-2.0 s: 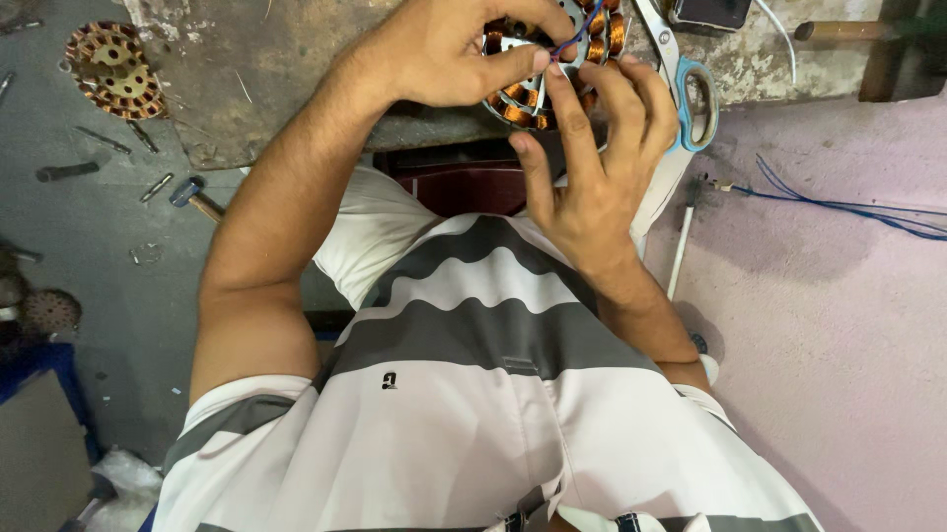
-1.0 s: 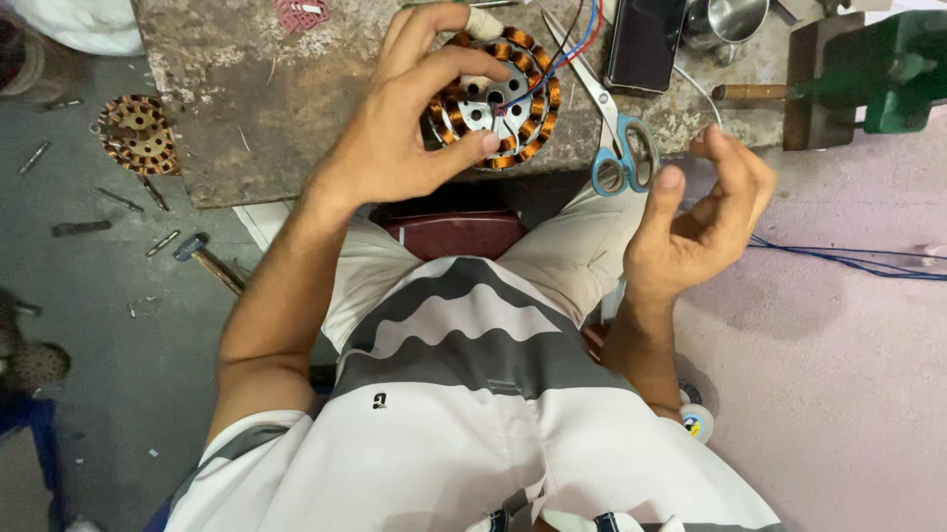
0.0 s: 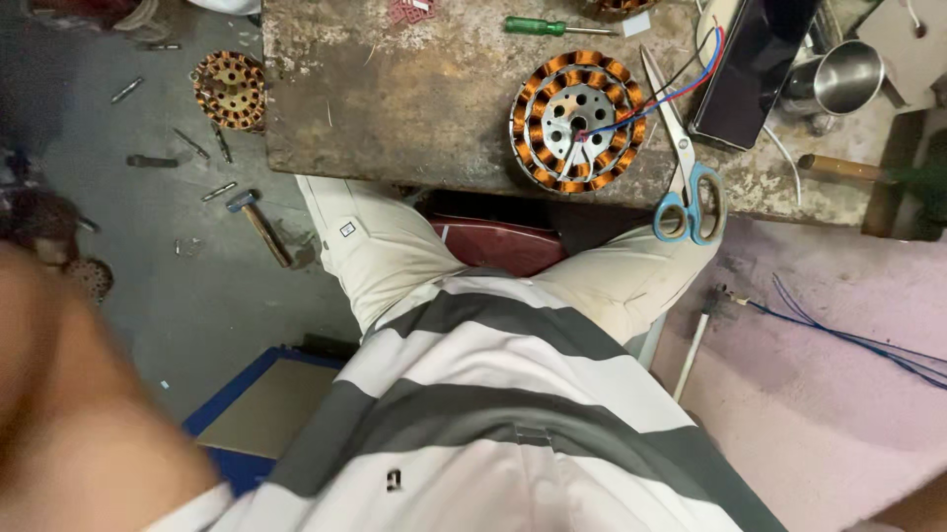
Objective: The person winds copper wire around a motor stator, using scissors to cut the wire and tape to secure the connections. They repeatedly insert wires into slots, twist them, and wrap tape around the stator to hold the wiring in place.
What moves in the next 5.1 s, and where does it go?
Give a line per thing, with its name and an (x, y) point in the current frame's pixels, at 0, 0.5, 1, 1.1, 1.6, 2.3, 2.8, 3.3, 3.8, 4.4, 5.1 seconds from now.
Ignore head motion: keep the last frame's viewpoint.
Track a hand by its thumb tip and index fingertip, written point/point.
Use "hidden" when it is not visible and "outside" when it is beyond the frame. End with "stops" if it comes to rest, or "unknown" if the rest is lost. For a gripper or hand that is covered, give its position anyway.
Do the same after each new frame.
copper-wound motor stator with lead wires: (577, 121) (577, 121) (577, 121) (577, 121) (508, 141) (259, 61) (309, 71) stops
copper-wound motor stator with lead wires: hidden outside hidden hidden hidden hidden hidden (683, 7) (546, 93) (527, 126) (540, 119)
left hand: (265, 255)/(79, 166) (59, 209)/outside (355, 221)/(157, 71) (417, 202)/(303, 66) (454, 194)/(435, 127) (265, 193)/(210, 169) (391, 235)/(379, 211) (500, 204)/(493, 153) (434, 87)/(436, 59) (509, 86)/(502, 54) (503, 140)/(495, 122)
right hand: (741, 243)/(826, 211) (642, 157)/(770, 90) (687, 260)/(902, 184) (658, 250)/(854, 162) (506, 200)/(581, 41) (261, 120)/outside unknown

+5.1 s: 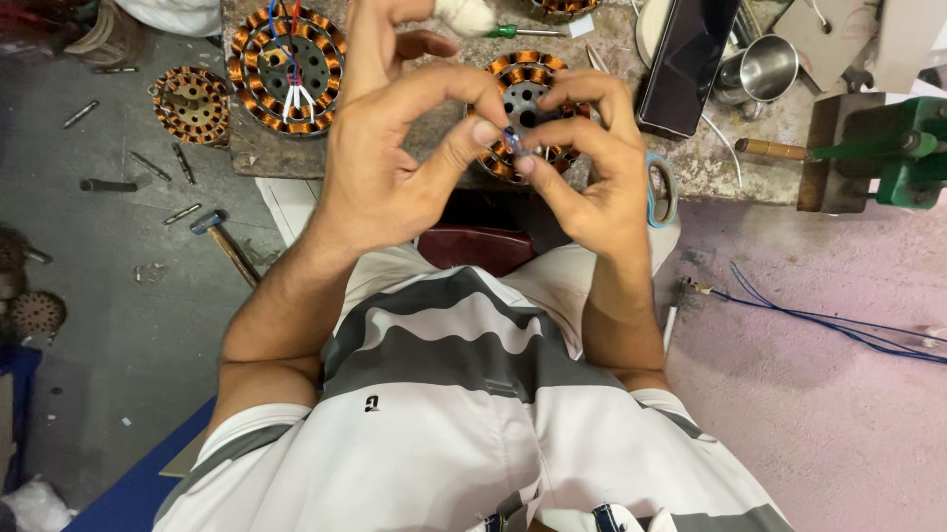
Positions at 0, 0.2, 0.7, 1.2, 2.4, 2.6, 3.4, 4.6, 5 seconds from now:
copper-wound motor stator with lead wires: (525, 114) (532, 118) (537, 122) (537, 128) (531, 133) stops
left hand: (499, 131)/(491, 113) (496, 122)/(483, 107) (448, 98)/(434, 81) (527, 158)/(534, 135) (516, 153)/(518, 146) (516, 154)/(522, 149) (521, 155)/(529, 146) (522, 155)/(529, 154) (521, 157)/(530, 159)
right hand: (518, 165)/(527, 141) (547, 169)/(562, 124) (547, 183)/(569, 128) (553, 160)/(562, 149) (539, 156)/(549, 146) stops

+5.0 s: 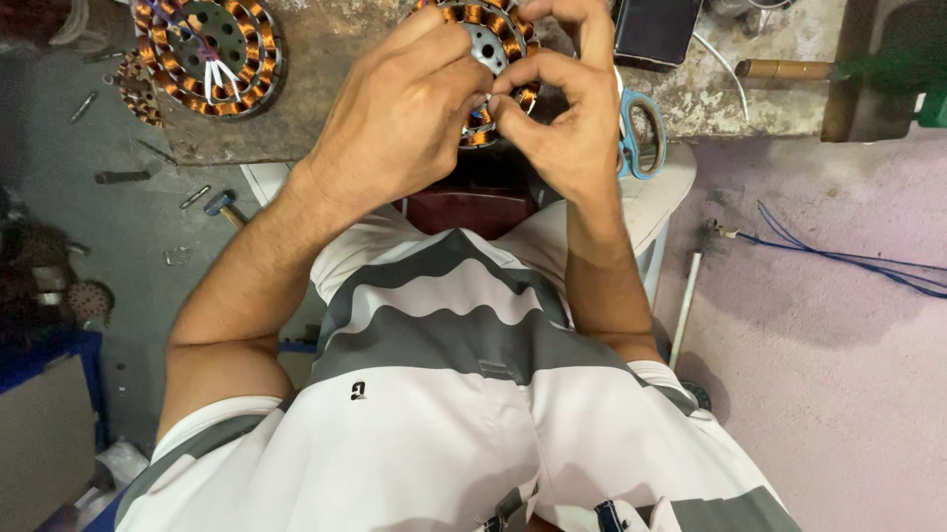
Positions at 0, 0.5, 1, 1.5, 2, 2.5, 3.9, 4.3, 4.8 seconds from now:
left hand: (461, 98)/(470, 99) (471, 106)/(470, 98) (463, 108)/(464, 104) (462, 118)/(462, 88) (437, 111)/(437, 90) (442, 107)/(445, 94) (473, 117)/(474, 100) (442, 126)/(434, 110) (452, 128)/(450, 114)
right hand: (492, 102)/(499, 87) (487, 100)/(493, 88) (508, 108)/(513, 86) (499, 127)/(506, 117) (480, 114)/(479, 98) (496, 112)/(502, 102) (504, 115)/(510, 101) (484, 128)/(493, 120) (483, 127)/(494, 119)

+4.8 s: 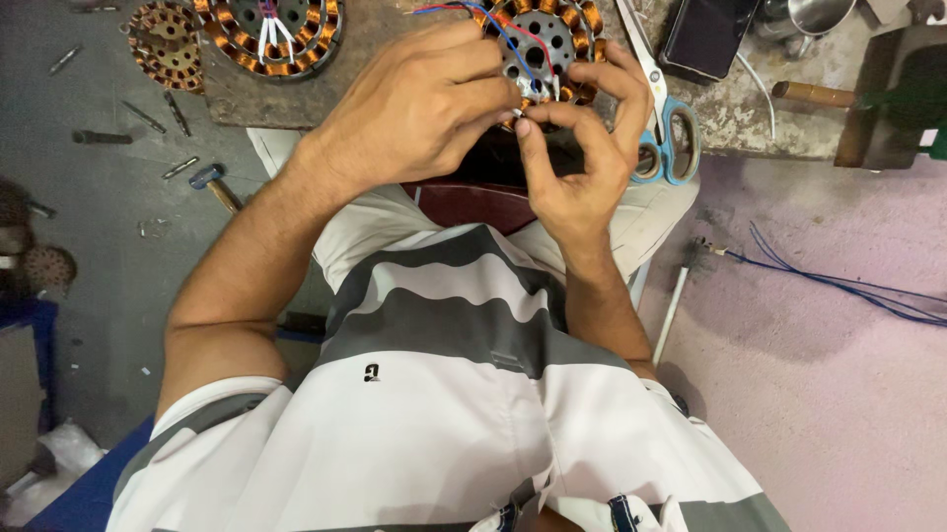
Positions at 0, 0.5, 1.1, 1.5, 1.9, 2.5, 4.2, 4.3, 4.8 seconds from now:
copper-wound motor stator with lead wires: (536, 56) (536, 57) (546, 65) (540, 66) (539, 60) (535, 84) (458, 73) (439, 54) (477, 64)
left hand: (495, 120)/(496, 106) (509, 134)/(513, 114) (522, 89)/(525, 73) (574, 76)/(516, 32) (581, 56)/outside (577, 98)/(591, 20) (523, 66)/(517, 46) (505, 92)/(496, 74) (512, 111)/(505, 96)
right hand: (521, 124)/(535, 117) (552, 117)/(563, 108) (565, 63)/(569, 30) (565, 86)/(583, 50) (578, 61)/(601, 57) (629, 86)/(646, 91) outside unknown

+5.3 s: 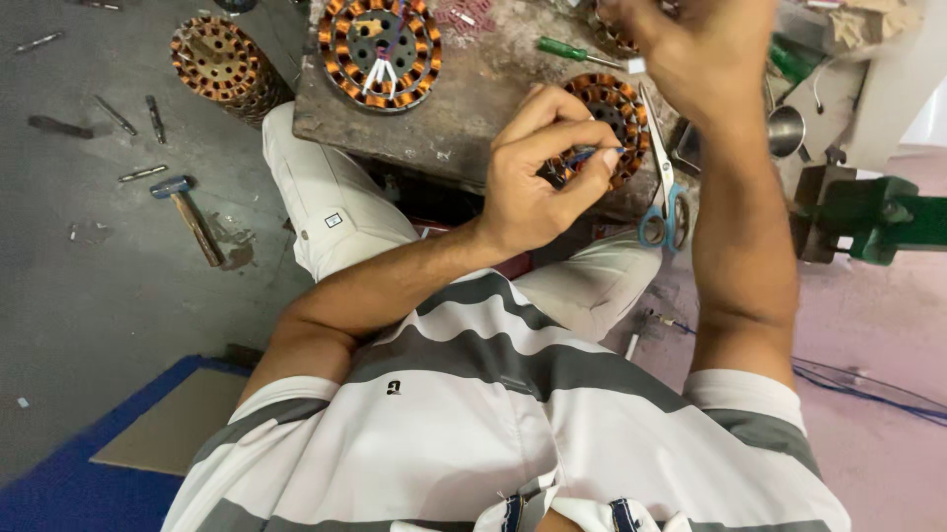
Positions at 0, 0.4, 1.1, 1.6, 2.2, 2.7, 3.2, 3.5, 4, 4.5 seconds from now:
copper-wound motor stator with lead wires: (592, 132) (627, 125) (637, 137) (628, 136) (652, 140) (645, 146) (622, 142) stops
small pink insulating sleeve: hidden (689, 188) (666, 208) (663, 219) (670, 199) (675, 183) (617, 168) (612, 169) (612, 170) hidden
left hand: (606, 155)/(610, 144) (641, 172)/(653, 157) (650, 208)/(685, 193) (649, 224)/(691, 206) (684, 236)/(728, 212) (666, 194)/(672, 165) (624, 185)/(620, 152) (615, 185)/(614, 159) (614, 187)/(618, 153) (610, 187)/(611, 163)

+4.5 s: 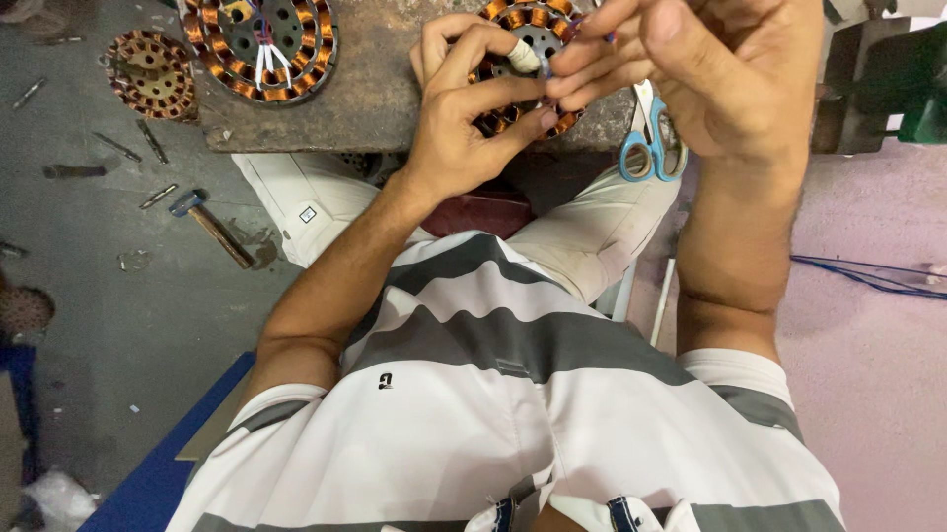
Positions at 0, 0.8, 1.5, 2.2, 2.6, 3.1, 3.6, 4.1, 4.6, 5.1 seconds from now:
copper-wound motor stator with lead wires: (522, 66) (529, 68) (530, 73) (528, 75) (527, 76) (529, 76) (530, 80) (529, 81) stops
left hand: (550, 121)/(542, 92) (532, 104)/(539, 91) (533, 107)/(532, 98) (530, 111)/(526, 104) (530, 108)/(529, 97) (536, 108)/(534, 101) (536, 115)/(521, 105) (532, 114)/(527, 96) (529, 118)/(539, 91) (530, 121)/(541, 91)
right hand: (637, 26)/(607, 28) (584, 128)/(587, 115) (565, 80)/(575, 64) (555, 94)/(574, 77) (557, 92)/(585, 90) (557, 80)/(564, 68) (551, 111)/(564, 84) (556, 143)/(580, 122) (560, 199)/(590, 152) (556, 150)/(602, 143)

